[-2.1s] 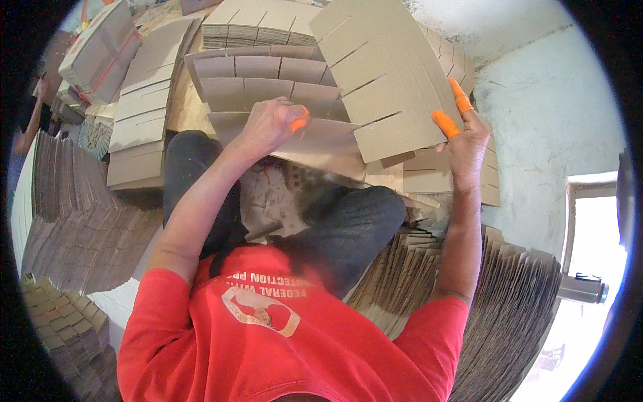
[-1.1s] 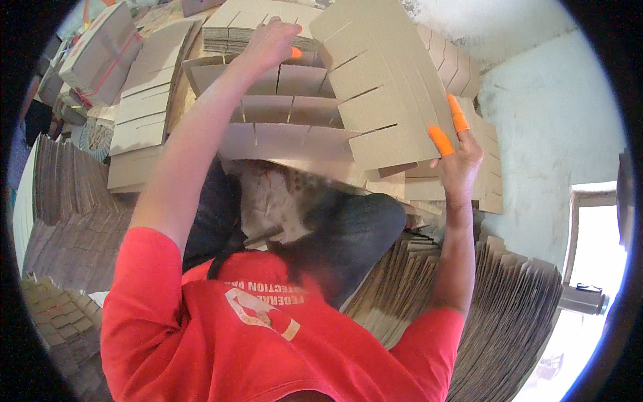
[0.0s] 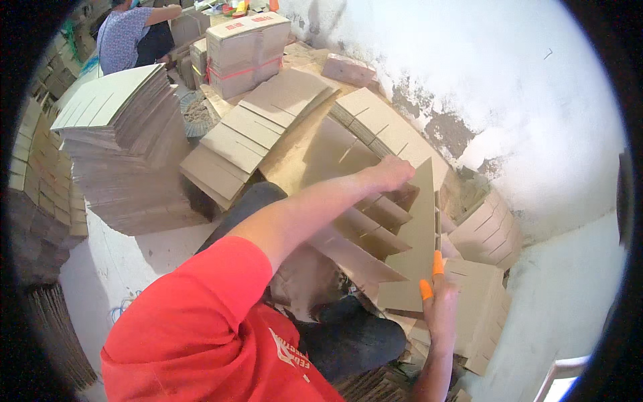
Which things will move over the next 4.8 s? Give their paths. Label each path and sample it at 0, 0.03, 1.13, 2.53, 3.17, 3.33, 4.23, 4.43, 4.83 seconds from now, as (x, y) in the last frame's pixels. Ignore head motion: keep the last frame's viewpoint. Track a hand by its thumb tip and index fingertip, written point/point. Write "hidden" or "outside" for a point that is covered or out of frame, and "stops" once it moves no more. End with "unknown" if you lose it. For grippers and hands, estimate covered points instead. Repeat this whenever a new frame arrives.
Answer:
cardboard partition grid: (362, 211) (360, 211) (384, 217) (350, 200) (378, 221) (383, 220) (392, 231) (385, 230) (342, 204)
slotted cardboard sheet: hidden hidden (507, 306) (416, 228) (384, 220) (377, 216) (383, 227) (383, 227) hidden
slotted cardboard sheet: hidden hidden hidden hidden (460, 305) (460, 305) (475, 303) (531, 288) (416, 225)
left hand: (403, 182)/(401, 176) (401, 181)/(400, 177) (362, 253)/(380, 229) (348, 232)/(354, 230) (354, 232)/(358, 229) (353, 233)/(360, 227) (320, 211)/(332, 190) (316, 205)/(325, 183) (316, 217)/(324, 203)
right hand: (423, 283)/(432, 269) (421, 283)/(428, 272) (492, 337)/(507, 336) (445, 248)/(465, 220) (386, 263)/(395, 232) (380, 260)/(390, 235) (481, 333)/(495, 327) (517, 327)/(534, 321) (460, 243)/(485, 217)

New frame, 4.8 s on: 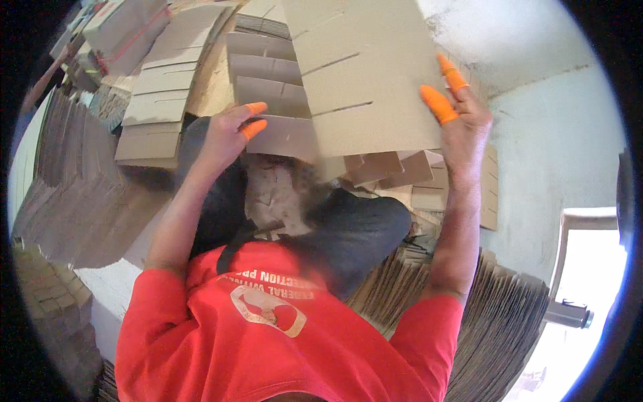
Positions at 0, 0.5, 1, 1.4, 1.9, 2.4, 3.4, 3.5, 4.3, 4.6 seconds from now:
cardboard partition grid: (281, 100) (271, 104) (310, 96) (322, 101) (330, 101) (335, 101) (320, 94) (312, 48) (169, 77) (179, 78)
slotted cardboard sheet: (367, 75) (318, 65) (286, 82) (283, 84) (293, 78) (287, 82) hidden hidden hidden hidden
left hand: (262, 126)/(263, 108) (264, 121)/(265, 112) (269, 118)/(269, 111) (271, 115)/(271, 107) (270, 108)/(272, 101) (251, 40)/(255, 27) (267, 72)/(282, 65) (234, 56)/(250, 38) (207, 91)/(190, 75) (118, 199)/(89, 189)
right hand: (425, 91)/(442, 57) (372, 78)/(378, 46) (325, 85)/(323, 60) (320, 94)/(317, 82) (321, 103)/(321, 94) (304, 123)/(306, 116) (351, 112)/(352, 97) (358, 126)/(368, 102) (331, 177)/(331, 163) (312, 138)/(319, 120)

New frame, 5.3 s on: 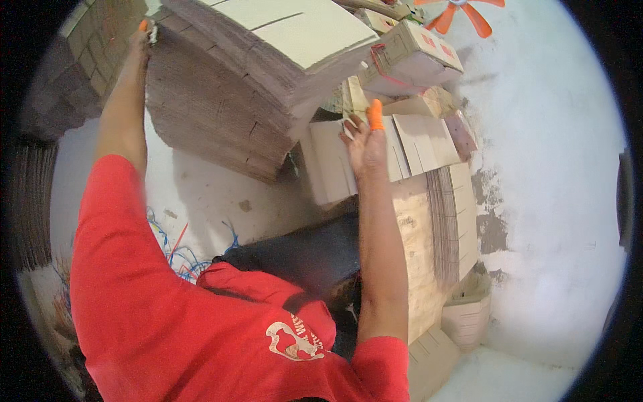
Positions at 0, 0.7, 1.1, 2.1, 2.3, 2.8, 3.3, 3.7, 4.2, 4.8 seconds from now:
stack of long slotted cardboard strips: (276, 45) (285, 64) (280, 77) (500, 228) (486, 249) (477, 244) (475, 248) (484, 244) stops
stack of long slotted cardboard strips: hidden hidden hidden (287, 79) (287, 79) (287, 79) (287, 79) (287, 79) (287, 79) (261, 89)
left hand: (178, 24)/(180, 30) (140, 35)/(156, 28) (136, 81)/(144, 72) (481, 109)/(488, 114) (477, 162)/(475, 160) (509, 175)/(516, 157) (490, 229)/(501, 228) (422, 261)/(448, 243) (204, 77)/(187, 62) (170, 52)/(176, 59)
right hand: (390, 118)/(378, 119) (379, 113)/(359, 99) (379, 135)/(364, 122) (506, 312)/(506, 299) (482, 319)/(481, 313) (506, 325)/(502, 324) (495, 274)/(503, 274) (485, 274)/(495, 271) (371, 190)/(380, 175) (321, 131)/(317, 131)

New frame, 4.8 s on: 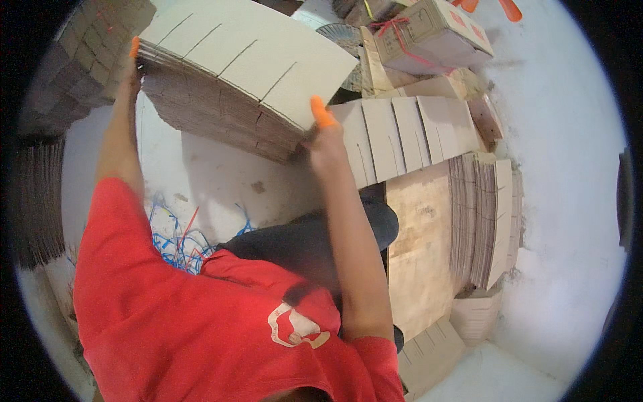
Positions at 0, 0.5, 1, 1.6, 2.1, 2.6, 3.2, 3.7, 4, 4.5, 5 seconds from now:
stack of long slotted cardboard strips: (241, 60) (217, 73) (196, 70) (391, 58) (515, 222) (500, 246) (497, 228) (502, 218) stops
bundle of short slotted cardboard sheets: (475, 317) (475, 317) (475, 317) (475, 317) (475, 317) (475, 317) (475, 317) (475, 317) (468, 324) (466, 330) (473, 339)
left hand: (133, 41)/(143, 44) (104, 101)/(119, 88) (117, 101)/(129, 86) (302, 42)/(339, 27) (513, 221)/(513, 217) (481, 255)/(508, 250) (504, 227)/(534, 233) (456, 325)/(480, 322) (489, 298)/(493, 281) (489, 292)/(486, 293) (480, 334)/(497, 326)
right hand: (316, 104)/(311, 102) (298, 110)/(307, 96) (272, 126)/(285, 105) (470, 245)/(495, 214) (518, 311)/(520, 309) (497, 320)/(497, 316) (485, 302)/(484, 294) (462, 328)/(455, 323) (462, 325)/(456, 323) (465, 323)/(460, 324) (464, 337)/(467, 331)

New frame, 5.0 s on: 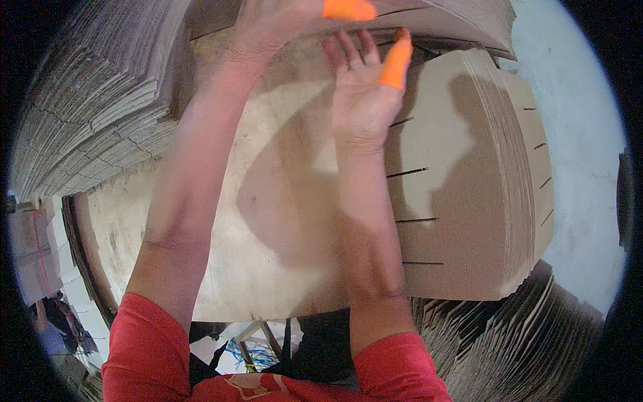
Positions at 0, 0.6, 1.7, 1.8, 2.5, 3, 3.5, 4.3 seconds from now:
bundle of short slotted cardboard sheets: (422, 20) hidden (344, 327) (343, 325) (384, 227) (381, 243) (375, 235) (357, 216)
right hand: (412, 54)/(400, 31) (534, 169)/(496, 112) (425, 251)/(463, 202) (422, 251)/(462, 203) (446, 336)/(501, 329) (491, 311)/(502, 284) (415, 250)/(476, 219) (313, 17)/(280, 3)

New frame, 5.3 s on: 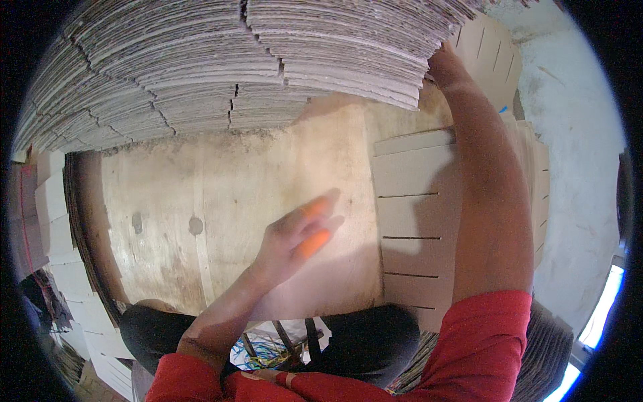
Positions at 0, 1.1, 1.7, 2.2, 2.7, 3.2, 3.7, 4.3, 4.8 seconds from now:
bundle of short slotted cardboard sheets: (487, 60) (509, 66) (558, 76) hidden outside outside (196, 337) (236, 389) outside
tan slotted cardboard piece: hidden hidden hidden hidden outside (279, 362) (520, 221) (504, 57) (504, 57)
left hand: (326, 234)/(326, 201) (329, 233)/(331, 200) (323, 227)/(326, 198) (311, 288)/(355, 262) (277, 374)/(284, 333) (234, 395)/(206, 357) (162, 353)/(160, 327) (185, 351)/(188, 314) outside/(165, 375)
right hand: (421, 44)/(419, 33) (467, 54)/(464, 40) (552, 65)/(545, 46) unknown

